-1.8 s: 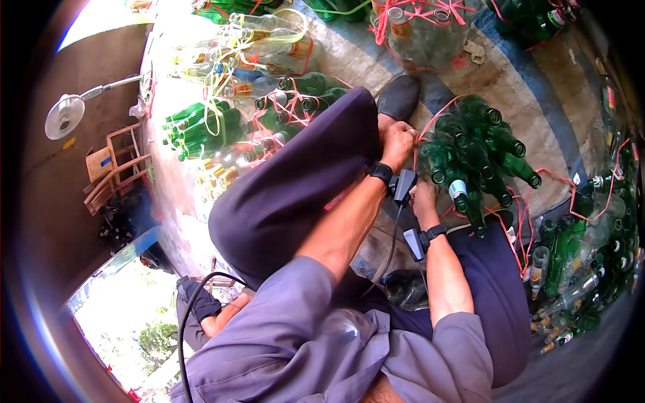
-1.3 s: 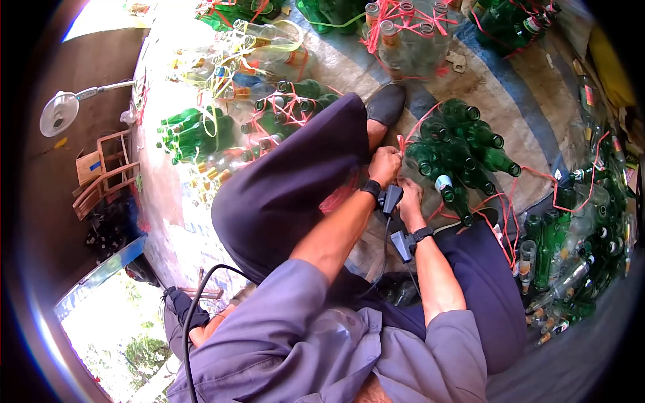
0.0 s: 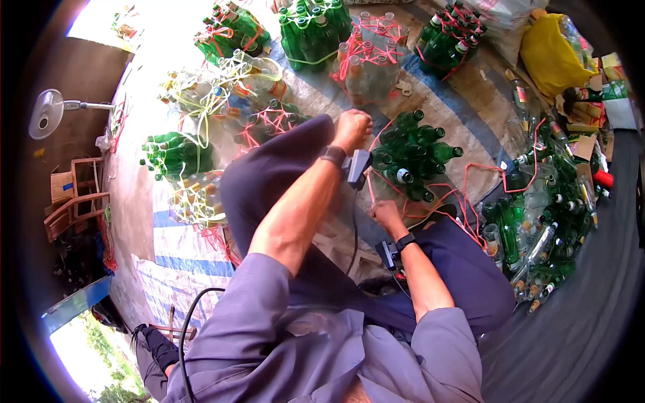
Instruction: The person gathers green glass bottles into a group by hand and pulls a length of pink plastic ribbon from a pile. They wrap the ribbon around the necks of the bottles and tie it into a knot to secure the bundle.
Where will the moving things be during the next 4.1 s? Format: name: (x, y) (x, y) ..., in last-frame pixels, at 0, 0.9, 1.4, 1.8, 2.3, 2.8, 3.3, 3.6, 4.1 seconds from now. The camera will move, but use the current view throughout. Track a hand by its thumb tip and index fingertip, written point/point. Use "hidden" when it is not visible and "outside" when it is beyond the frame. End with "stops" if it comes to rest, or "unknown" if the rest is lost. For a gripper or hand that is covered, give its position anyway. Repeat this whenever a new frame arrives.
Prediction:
pink plastic ribbon: (370, 181) (394, 189) (379, 171) (380, 167) (383, 168) (381, 178) (377, 175) (376, 174) (375, 187)
left hand: (362, 114)/(367, 113) (387, 188)/(392, 177) (370, 140)/(365, 152) (373, 161)/(381, 157) (379, 161)/(390, 150) (391, 163)/(388, 152) (391, 162)/(389, 148) (391, 164)/(392, 151) (384, 163)/(389, 153)
right hand: (371, 205)/(372, 209) (396, 192)/(396, 199) (388, 173)/(387, 182) (379, 177)/(377, 186) (376, 173)/(371, 183) (379, 181)/(379, 188) (352, 208)/(355, 209) (346, 207)/(350, 205) (343, 209)/(343, 207)

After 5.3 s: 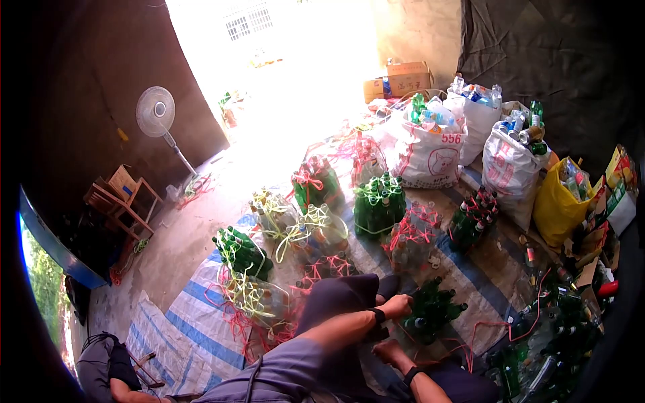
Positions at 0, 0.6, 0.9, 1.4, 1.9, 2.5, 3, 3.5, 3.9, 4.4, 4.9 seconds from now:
pink plastic ribbon: (397, 328) (399, 325) (404, 322) (403, 322) (401, 322) (402, 323) (408, 330) (410, 332) (426, 338) (436, 338) (453, 332)
left hand: (411, 310)/(412, 305) (412, 310)/(411, 305) (411, 310)/(411, 305) (409, 310)/(411, 304) (409, 312)/(411, 305) (412, 311)/(410, 307) (411, 311)/(407, 302) (416, 306)/(415, 303) (432, 320)/(432, 312) (430, 314)/(434, 306) (418, 334)/(430, 328)
right hand: (376, 351)/(373, 350) (386, 329)/(385, 331) (394, 317)/(394, 317) (389, 317)/(387, 312) (390, 322)/(388, 321) (396, 327)/(393, 331) (405, 341)/(404, 345) (413, 346)/(412, 352) (441, 353)/(441, 356) (469, 340)/(469, 341) (475, 318)/(476, 319)

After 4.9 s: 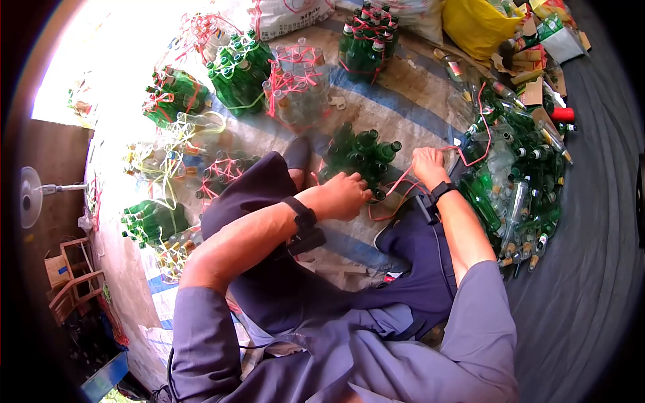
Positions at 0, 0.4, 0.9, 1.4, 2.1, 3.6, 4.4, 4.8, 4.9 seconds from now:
pink plastic ribbon: (397, 183) (396, 173) (387, 181) (326, 127) (327, 130) (321, 145) (321, 175) (320, 185) (320, 187)
left hand: (354, 206)/(366, 192) (355, 200)/(360, 193) (354, 201)/(357, 194) (339, 158)/(328, 159) (323, 136)/(322, 134) (304, 173)/(299, 170) (323, 211)/(321, 211) (314, 222)/(316, 219) (316, 222)/(318, 219)
right hand: (418, 156)/(419, 157) (408, 141)/(409, 145) (354, 112)/(351, 106) (342, 121)/(330, 115) (340, 120)/(334, 114) (367, 139)/(373, 125) (321, 211)/(313, 197) (318, 245)/(309, 239) (323, 254)/(313, 249)

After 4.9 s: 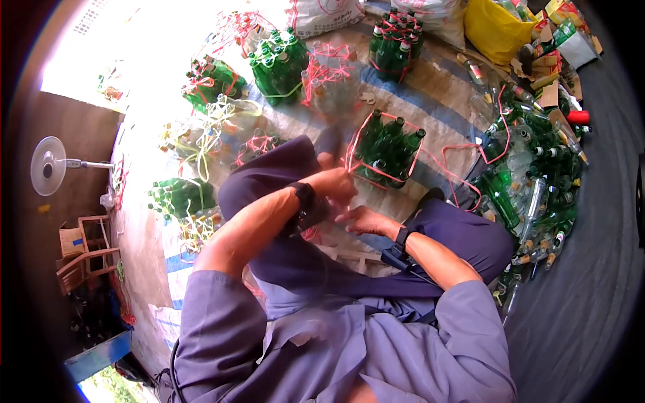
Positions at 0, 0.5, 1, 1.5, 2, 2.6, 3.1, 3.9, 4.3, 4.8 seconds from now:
left hand: (344, 198)/(346, 194) (347, 193)/(351, 189) (348, 193)/(350, 190) (348, 185)/(350, 180) (345, 191)/(351, 186) (354, 180)/(357, 173) (357, 153)/(361, 160) (356, 168)/(351, 174) (353, 174)/(348, 177) (347, 178)/(343, 179)
right hand: (349, 227)/(340, 223) (343, 251)/(346, 247) (337, 226)/(340, 225) (316, 208)/(309, 209) (308, 206)/(300, 211) (314, 214)/(305, 219) (327, 210)/(318, 212) (307, 235)/(308, 228) (343, 200)/(343, 194) (308, 217)/(318, 204)

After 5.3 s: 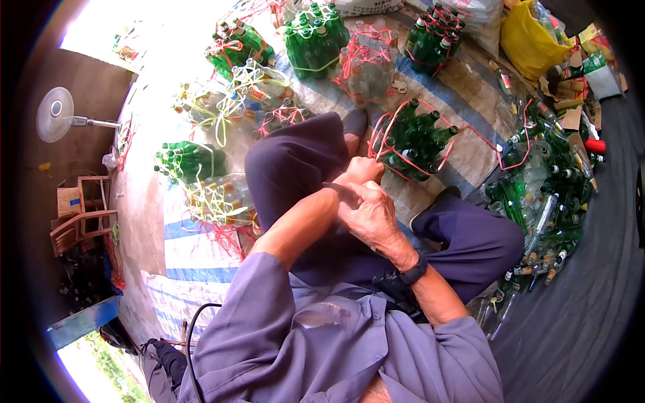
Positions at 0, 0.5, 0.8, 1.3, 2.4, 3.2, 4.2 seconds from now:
pink plastic ribbon: (380, 151) (380, 153) (383, 148) (393, 150) (386, 148) (386, 151) (395, 152)
left hand: (375, 174)/(371, 173) (377, 181)/(373, 181) (395, 172)/(389, 172) (396, 136)/(400, 142) (388, 158)/(390, 161) (379, 191)/(377, 188) (393, 138)/(393, 108)
right hand: (343, 203)/(350, 185) (341, 215)/(347, 198) (344, 218)/(353, 205) (368, 202)/(352, 200) (403, 183)/(389, 184) (382, 169)/(379, 170) (390, 170)/(388, 169)

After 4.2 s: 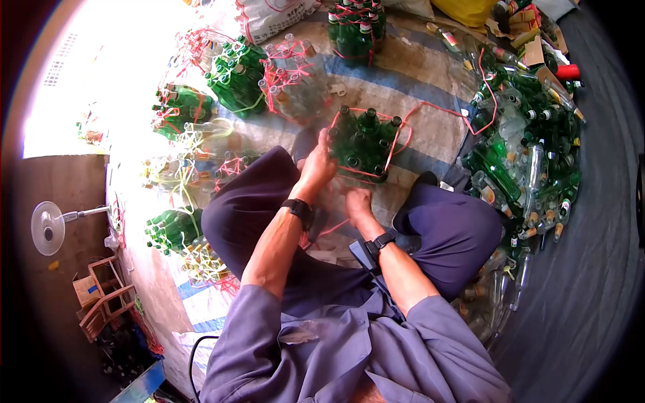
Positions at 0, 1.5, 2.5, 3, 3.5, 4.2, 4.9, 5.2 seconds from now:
pink plastic ribbon: (341, 168) (345, 168) (346, 167) (349, 168) (346, 168) (345, 167) (321, 130) (313, 133)
left hand: (333, 156)/(321, 125) (337, 149)/(334, 126) (330, 152)/(330, 127) (332, 153)/(331, 128) (330, 151)/(330, 126) (329, 150)/(329, 126) (333, 153)/(328, 134) (332, 151)/(322, 132)
right hand: (342, 187)/(340, 187) (339, 211)/(342, 210) (380, 145)/(393, 146) (378, 145)/(385, 145) (380, 143)/(385, 145) (382, 151)/(394, 147) (327, 127)/(342, 131) (318, 126)/(326, 136)

